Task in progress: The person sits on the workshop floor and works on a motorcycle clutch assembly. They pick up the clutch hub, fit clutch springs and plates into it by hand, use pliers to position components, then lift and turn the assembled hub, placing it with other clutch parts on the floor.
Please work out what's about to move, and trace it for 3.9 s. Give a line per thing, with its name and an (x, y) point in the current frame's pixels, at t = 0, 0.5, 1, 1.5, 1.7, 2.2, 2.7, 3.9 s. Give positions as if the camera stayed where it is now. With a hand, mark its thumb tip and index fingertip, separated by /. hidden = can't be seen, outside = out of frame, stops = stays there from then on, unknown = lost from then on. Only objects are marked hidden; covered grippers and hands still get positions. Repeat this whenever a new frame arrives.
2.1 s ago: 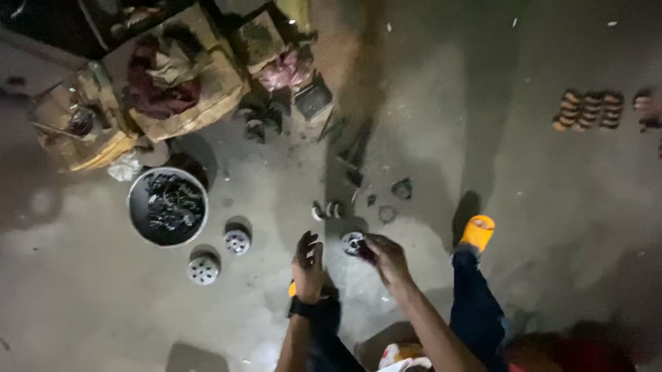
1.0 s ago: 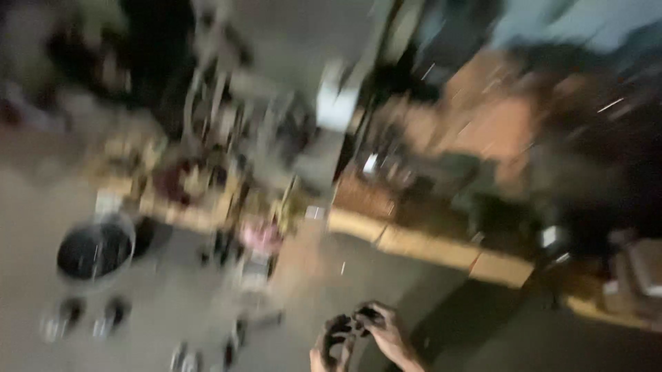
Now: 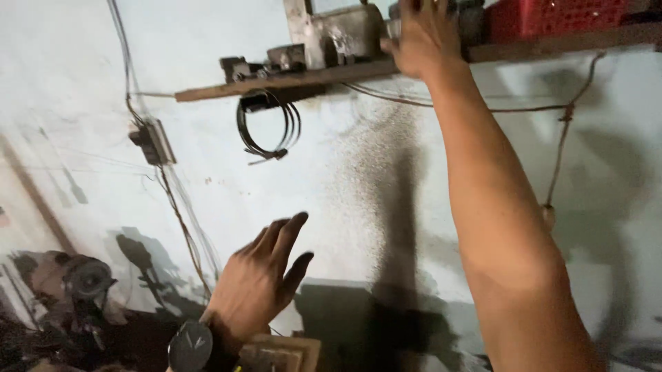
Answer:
silver cylindrical metal housing: hidden (218, 28) outside outside outside outside outside outside
left hand: (307, 257)/(298, 214) (185, 357)/(177, 290) outside outside outside outside outside outside

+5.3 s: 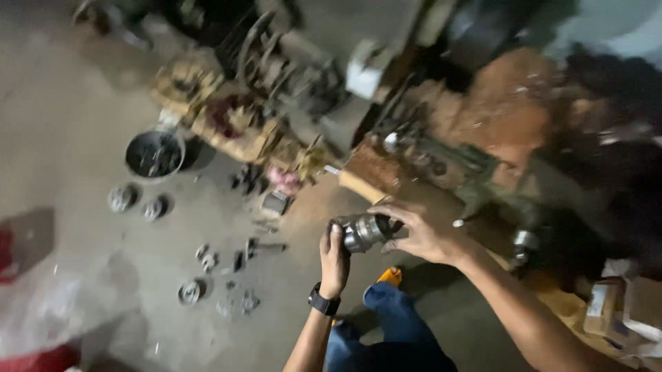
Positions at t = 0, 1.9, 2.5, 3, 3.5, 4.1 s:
silver cylindrical metal housing: (357, 232) outside hidden hidden hidden hidden
yellow plastic bag: (312, 160) (312, 160) (312, 160) (312, 160) (312, 160) (289, 84)
left hand: (334, 228)/(346, 222) (474, 60)/(471, 44) (443, 84)/(442, 71) (403, 236)/(398, 234) (267, 260)/(265, 257) (235, 202)/(233, 196)
right hand: (386, 251)/(372, 210) outside outside (422, 235)/(422, 232) (303, 232)/(305, 232) (303, 92)/(305, 84)

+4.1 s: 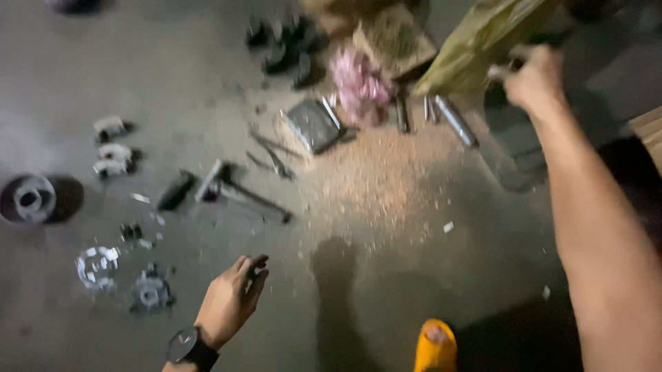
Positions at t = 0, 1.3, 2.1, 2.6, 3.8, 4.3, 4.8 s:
small clear plastic parts bag: hidden (222, 189) (269, 233) (253, 232) (245, 251) (251, 254) (252, 252)
left hand: (262, 277)/(263, 258) (252, 206)/(257, 192) (267, 244)/(249, 246) (243, 250)/(236, 244) (251, 257)/(255, 253) (252, 256)/(260, 259) (253, 253)/(258, 249)
right hand: (500, 71)/(514, 53) (232, 171)/(224, 168) (279, 205)/(264, 225) (271, 212)/(256, 224) (256, 234)/(251, 232) (259, 238)/(255, 237) (258, 241)/(253, 237)

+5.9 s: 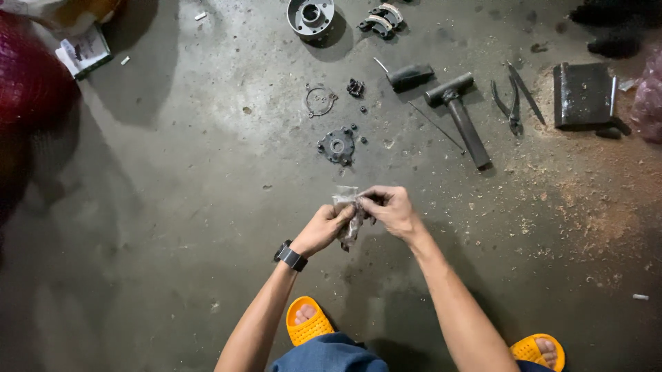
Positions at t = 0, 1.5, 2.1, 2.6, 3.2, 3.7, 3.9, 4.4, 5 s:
small clear plastic parts bag: (348, 215) (329, 180) outside outside outside hidden hidden hidden hidden
left hand: (352, 207)/(357, 222) (331, 185)/(338, 174) outside (639, 289)/(629, 266) (613, 286)/(600, 269) (603, 287)/(589, 267) (592, 285)/(578, 264) (535, 215)/(521, 204) (318, 203)/(314, 191)
right hand: (361, 203)/(357, 201) (402, 137)/(400, 110) outside outside outside outside outside outside (445, 208)/(436, 198)

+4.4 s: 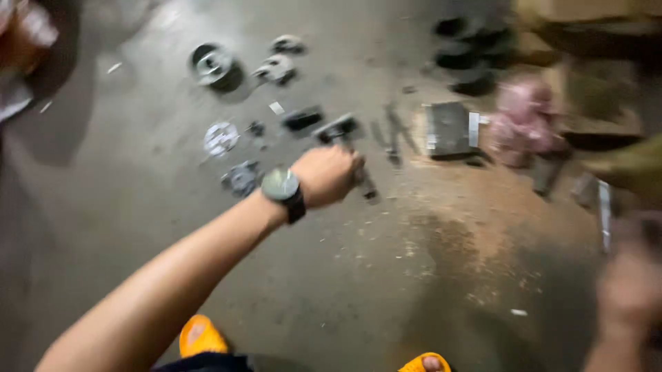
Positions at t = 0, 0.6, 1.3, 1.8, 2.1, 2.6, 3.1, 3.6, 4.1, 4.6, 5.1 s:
dark clutch hub plate with posts: (241, 178) (241, 178) (239, 153) (243, 162) (243, 174) (234, 167) (237, 170) (243, 165) (246, 164) (247, 159) (246, 156)
small black rubber damper: hidden (307, 176) (307, 176) (307, 176) (307, 176) (296, 203) hidden hidden hidden hidden hidden
small black rubber damper: hidden (282, 140) (282, 140) (282, 140) (282, 140) (282, 140) (282, 140) (285, 141) (261, 167) hidden hidden
left hand: (356, 179)/(349, 171) (219, 185)/(217, 173) (241, 176)/(239, 166) (242, 182)/(245, 176) (230, 182)/(235, 174) (228, 180)/(223, 171) (236, 189)/(236, 184) (231, 172)/(232, 164) (248, 183)/(250, 174) (245, 176)/(245, 172) (242, 176)/(242, 169)
right hand: (599, 230)/(603, 221) (323, 197)/(319, 190) (265, 162)/(265, 155) (252, 172)/(253, 168) (257, 160)/(257, 152) (255, 176)/(254, 168) (249, 183)/(250, 178) (279, 143)/(283, 134) (257, 169)/(257, 164) (255, 169)/(255, 164) (253, 160)/(254, 156)

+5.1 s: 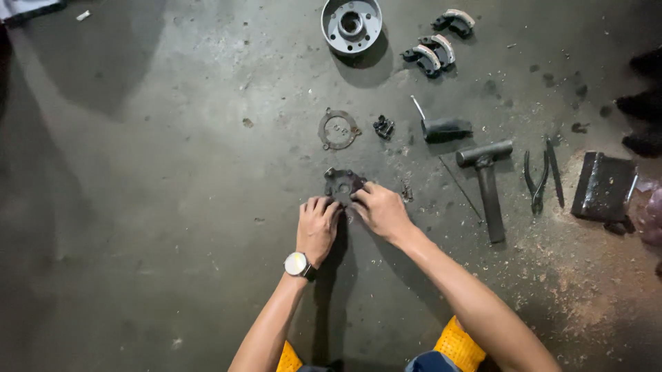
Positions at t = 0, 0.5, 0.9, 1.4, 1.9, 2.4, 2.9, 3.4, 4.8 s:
dark clutch hub plate with posts: (344, 187) (344, 195) (343, 193) (339, 192) (335, 191) (337, 205) (343, 198) (336, 203) (336, 203)
curved clutch shoe: (422, 59) (408, 64) (391, 140) (359, 196) (360, 199) (356, 233) stops
curved clutch shoe: (440, 50) (440, 50) (440, 50) (440, 50) (440, 50) (440, 50) (369, 189) (327, 262) (321, 214)
left hand: (338, 215)/(338, 204) (335, 215)/(332, 204) (332, 218)/(329, 208) (329, 221)/(326, 213) (326, 220)/(324, 211) (315, 210)/(319, 199) (318, 210)/(318, 188) (341, 237)/(344, 231) (310, 237)/(313, 216)
right hand: (358, 199)/(358, 192) (416, 71)/(410, 50) (387, 140)/(389, 129) (358, 203)/(360, 192) (359, 202)/(359, 192) (426, 93)/(442, 70) (375, 190)/(383, 173) (347, 254)/(347, 238) (459, 77)/(460, 51)

